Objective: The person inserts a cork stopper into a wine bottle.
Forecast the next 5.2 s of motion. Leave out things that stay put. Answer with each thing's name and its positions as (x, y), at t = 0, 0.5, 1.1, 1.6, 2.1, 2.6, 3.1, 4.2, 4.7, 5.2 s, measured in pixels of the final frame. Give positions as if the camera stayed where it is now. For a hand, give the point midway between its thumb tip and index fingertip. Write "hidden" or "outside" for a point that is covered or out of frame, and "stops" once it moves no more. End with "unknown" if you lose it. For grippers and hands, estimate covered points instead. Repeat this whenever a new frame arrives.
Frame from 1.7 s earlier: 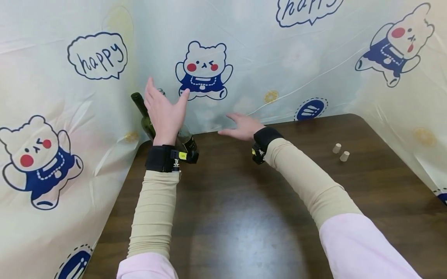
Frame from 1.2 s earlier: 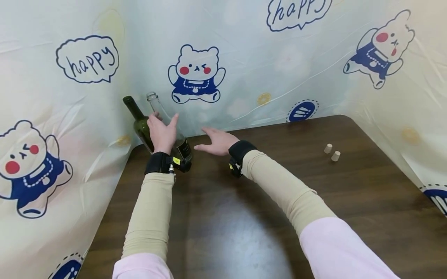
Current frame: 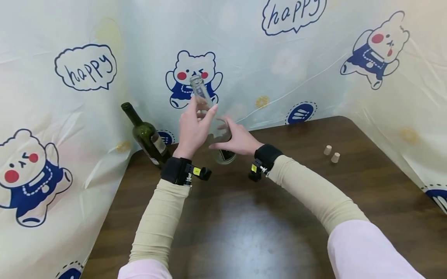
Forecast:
clear glass bottle: (213, 122) (244, 127) (260, 138) stops
cork stopper: (328, 150) (328, 150) (328, 150) (328, 150) (328, 150) (328, 150) (324, 148) (281, 108) (264, 88) (260, 95)
left hand: (206, 104) (240, 111) (259, 124) (260, 128) stops
right hand: (207, 131) (237, 134) (254, 146) (254, 148) (277, 148) (315, 133) (316, 149) (273, 105) (256, 82) (251, 92)

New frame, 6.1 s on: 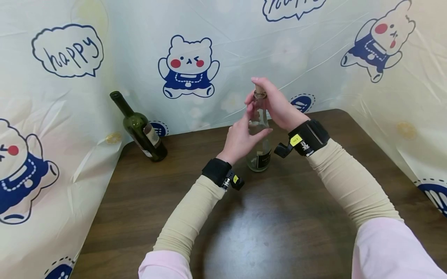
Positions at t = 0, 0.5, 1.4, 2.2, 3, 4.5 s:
clear glass bottle: (259, 133) (259, 133) (259, 133) (275, 126) (309, 105) (311, 104)
cork stopper: (260, 88) (259, 90) (260, 88) (283, 78) (323, 57) (325, 58)
left hand: (258, 116) (259, 120) (251, 140) (250, 149) (214, 129) (135, 119)
right hand: (245, 91) (248, 93) (249, 123) (264, 127) (301, 102) (309, 96)

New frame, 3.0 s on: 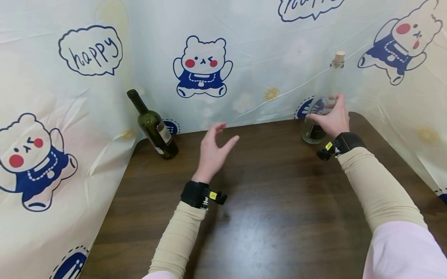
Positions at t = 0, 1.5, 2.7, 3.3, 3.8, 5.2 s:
dark green wine bottle: (154, 126) (157, 124) (247, 115) (261, 125) (261, 135) (261, 139)
left hand: (225, 129) (149, 117) (242, 112) (257, 121) (258, 132) (257, 136)
right hand: (315, 104) (324, 98) (243, 123) (253, 132) (254, 141) (256, 150)

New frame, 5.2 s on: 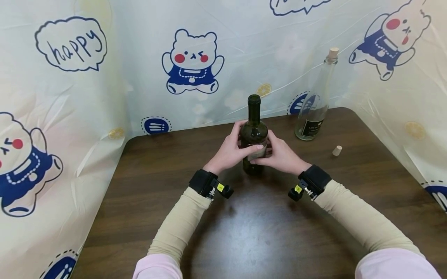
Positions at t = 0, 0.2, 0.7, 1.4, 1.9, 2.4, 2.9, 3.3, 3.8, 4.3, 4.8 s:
cork stopper: (337, 150) (337, 150) (337, 150) (338, 150) (338, 149) (311, 137) (285, 97) (267, 83) (257, 87) (255, 91) (254, 93)
right hand: (248, 147) (255, 154) (300, 151) (330, 150) (331, 151) (303, 139) (276, 97) (259, 79) (248, 84) (244, 89) (238, 96)

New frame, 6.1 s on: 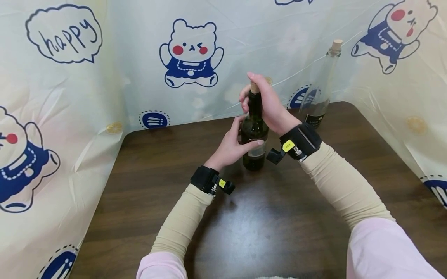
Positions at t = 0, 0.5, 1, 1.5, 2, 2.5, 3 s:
dark green wine bottle: (254, 133) (254, 132) (254, 132) (254, 131) (280, 119) (336, 98) (340, 111)
cork stopper: (255, 87) (255, 85) (255, 85) (256, 85) (293, 66) (363, 39) (368, 58)
left hand: (249, 128) (249, 129) (249, 137) (249, 141) (259, 144) (256, 152) (256, 151)
right hand: (240, 88) (242, 103) (243, 126) (245, 129) (271, 117) (326, 94) (332, 105)

